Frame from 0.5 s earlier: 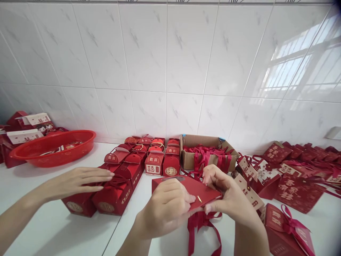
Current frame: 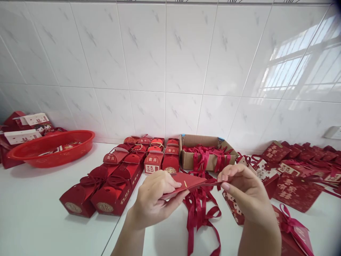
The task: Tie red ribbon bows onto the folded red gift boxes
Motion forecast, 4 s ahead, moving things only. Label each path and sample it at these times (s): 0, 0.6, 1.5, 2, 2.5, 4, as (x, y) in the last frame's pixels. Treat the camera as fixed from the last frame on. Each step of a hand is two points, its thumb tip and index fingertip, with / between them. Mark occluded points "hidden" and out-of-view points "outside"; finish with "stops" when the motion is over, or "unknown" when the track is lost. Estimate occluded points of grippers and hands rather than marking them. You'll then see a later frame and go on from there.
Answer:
flat-topped dark red gift box: (188, 185) (194, 202) (189, 200) (189, 204) (188, 202) outside
left hand: (183, 190)/(176, 197) (196, 207)/(189, 213) (188, 199)/(182, 203) (189, 200)/(183, 202) (189, 200)/(180, 202) outside
right hand: (224, 184)/(229, 179) (216, 181)/(206, 181) (200, 186)/(196, 184) (203, 193)/(196, 197) (207, 203)/(200, 209) outside

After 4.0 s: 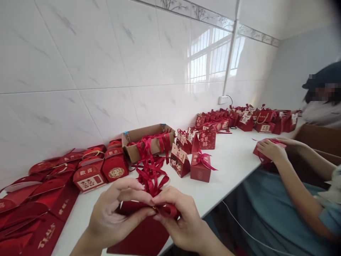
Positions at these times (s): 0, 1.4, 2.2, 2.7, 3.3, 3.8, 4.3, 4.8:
flat-topped dark red gift box: (141, 229) (217, 149) (227, 145) stops
red and cream gift box with cartoon couple: (180, 160) (180, 160) (197, 141) stops
right hand: (158, 218)/(152, 204) (221, 155)/(230, 144) (189, 154)/(190, 151) (178, 162)/(178, 156) (170, 162)/(171, 158) (168, 186)/(168, 177) (188, 203)/(191, 189) (190, 208)/(188, 196)

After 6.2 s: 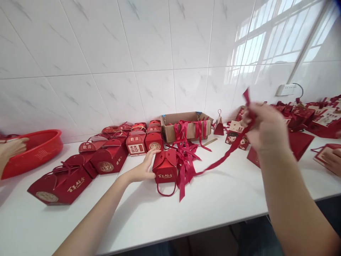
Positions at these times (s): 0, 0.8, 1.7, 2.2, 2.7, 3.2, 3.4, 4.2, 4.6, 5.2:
red gift box with gold lettering and red cord handle: (165, 167) (165, 168) (165, 168) (165, 166) (170, 165) (173, 166) stops
red satin ribbon: (226, 155) (188, 164) (186, 163) (180, 149) (185, 128) (169, 148) (169, 148) (165, 150) (160, 141) (162, 153)
left hand: (160, 173)/(162, 151) (159, 160)/(160, 153) (165, 151)/(167, 154) (160, 148)/(156, 148) (163, 157)/(162, 153) (162, 155)/(166, 141) (162, 155)/(166, 141) (164, 150)/(163, 152) (145, 127)/(145, 127) (148, 130)/(145, 127)
right hand: (247, 105)/(249, 111) (175, 150)/(177, 153) (174, 151)/(174, 153) (169, 136)/(169, 142) (192, 109)/(186, 118) (172, 150)/(172, 155) (171, 152)/(172, 156) (168, 149)/(168, 152) (173, 146)/(173, 146) (186, 155)/(189, 150)

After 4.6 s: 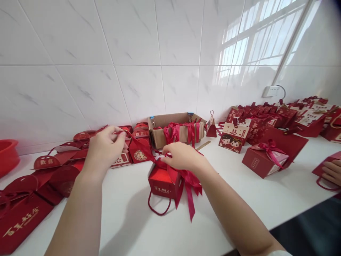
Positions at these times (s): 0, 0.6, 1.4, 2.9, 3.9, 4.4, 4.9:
red gift box with gold lettering and red cord handle: (165, 181) (165, 180) (167, 180) (165, 181) (165, 181) (165, 181) (160, 189)
red satin ribbon: (147, 153) (149, 168) (162, 165) (164, 162) (167, 161) (163, 162) (154, 169)
left hand: (126, 136)/(126, 135) (131, 139)/(127, 135) (152, 176)/(147, 179) (148, 155)/(136, 158) (119, 131)/(118, 133) (126, 132)/(127, 125) (120, 123)/(123, 121)
right hand: (164, 159)/(164, 157) (180, 169)/(183, 161) (177, 168)/(172, 153) (177, 157)/(194, 154) (183, 134)/(195, 143) (183, 127)/(174, 126) (175, 130)/(169, 125)

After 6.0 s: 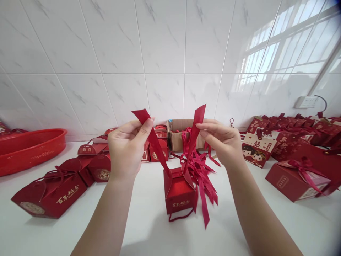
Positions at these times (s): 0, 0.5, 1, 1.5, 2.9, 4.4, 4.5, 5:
red gift box with gold lettering and red cord handle: (180, 192) (180, 194) (181, 203) (179, 200) (182, 198) stops
red satin ribbon: (178, 171) (178, 174) (182, 180) (181, 179) (182, 172) (175, 150) (176, 147) (183, 169)
left hand: (153, 120)/(151, 120) (157, 124)/(153, 124) (154, 122)/(150, 121) (149, 120)/(144, 120) (188, 147)/(170, 117) (174, 132)/(178, 129) (174, 130)/(177, 126) (138, 152)/(141, 137)
right hand: (202, 133)/(198, 127) (208, 132)/(204, 123) (212, 130)/(208, 120) (217, 124)/(212, 118) (190, 141)/(188, 128) (187, 150)/(179, 155) (187, 149)/(178, 152) (228, 166)/(223, 170)

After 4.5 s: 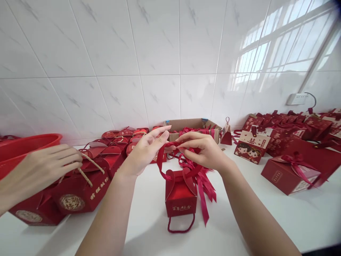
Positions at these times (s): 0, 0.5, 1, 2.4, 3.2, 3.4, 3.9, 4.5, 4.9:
red gift box with gold lettering and red cord handle: (181, 195) (181, 195) (181, 195) (181, 195) (177, 212) (175, 215) (175, 218) (175, 218) (172, 221)
red satin ribbon: (173, 148) (181, 169) (179, 181) (180, 189) (177, 189) (175, 190) (175, 191) (176, 195) (176, 195)
left hand: (170, 132)/(174, 127) (136, 155)/(139, 140) (150, 178)/(149, 178) (166, 192)/(174, 198) (170, 194)/(178, 197) (171, 194)/(176, 202) (163, 187)/(165, 186) (170, 188)/(168, 197) (173, 189)/(166, 191)
right hand: (184, 150)/(176, 153) (224, 164)/(219, 168) (228, 168)/(223, 166) (191, 176)/(197, 187) (180, 199)/(187, 198) (180, 205)/(187, 202) (189, 197)/(192, 199) (184, 197)/(186, 199) (184, 201)/(188, 212)

